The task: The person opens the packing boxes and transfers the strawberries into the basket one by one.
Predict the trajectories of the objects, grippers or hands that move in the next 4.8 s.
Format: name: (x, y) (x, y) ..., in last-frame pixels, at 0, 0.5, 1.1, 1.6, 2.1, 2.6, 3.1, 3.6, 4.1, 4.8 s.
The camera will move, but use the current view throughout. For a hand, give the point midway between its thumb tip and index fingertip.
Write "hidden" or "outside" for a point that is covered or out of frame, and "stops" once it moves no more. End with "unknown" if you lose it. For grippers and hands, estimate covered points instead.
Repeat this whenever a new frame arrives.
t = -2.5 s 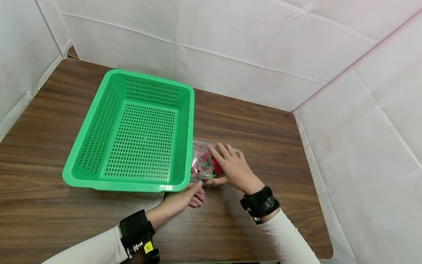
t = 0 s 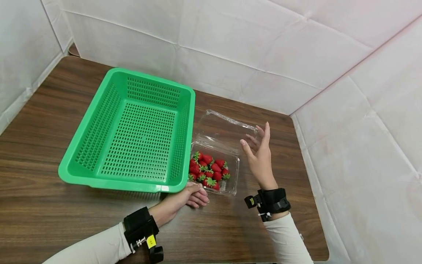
red strawberry: hidden hidden hidden hidden hidden hidden hidden hidden (206, 150) (190, 129)
left hand: (207, 189) (207, 189) (207, 189) (209, 198) (202, 181) (112, 132) (91, 130) stops
right hand: (254, 132) (243, 138) (231, 147) (226, 147) (203, 164) (196, 169) (195, 168) (198, 167) (208, 150) (192, 132)

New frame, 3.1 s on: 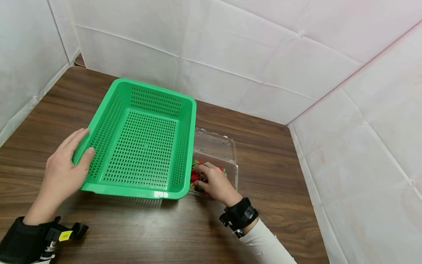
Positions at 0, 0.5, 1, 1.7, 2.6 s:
red strawberry: hidden hidden (207, 157) (192, 136) (156, 127)
right hand: (196, 175) (199, 174) (209, 156) (194, 138) (158, 131)

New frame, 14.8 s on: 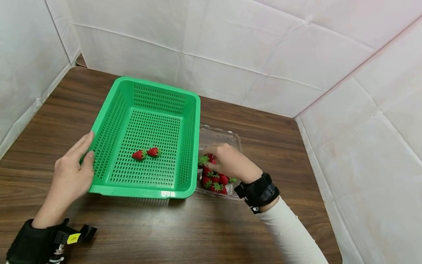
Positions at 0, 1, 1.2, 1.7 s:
red strawberry: (209, 158) (176, 137) (168, 135) (148, 136)
right hand: (205, 160) (174, 141) (170, 139) (151, 140)

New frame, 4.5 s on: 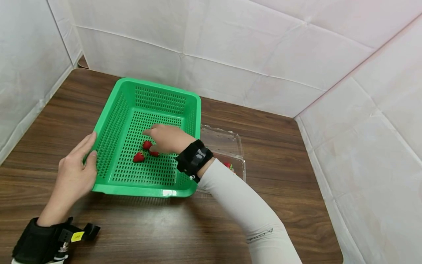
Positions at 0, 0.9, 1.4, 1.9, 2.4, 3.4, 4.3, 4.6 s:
right hand: (151, 141) (181, 140) (208, 153) (217, 162) (216, 165) (213, 168) (216, 170) (214, 167)

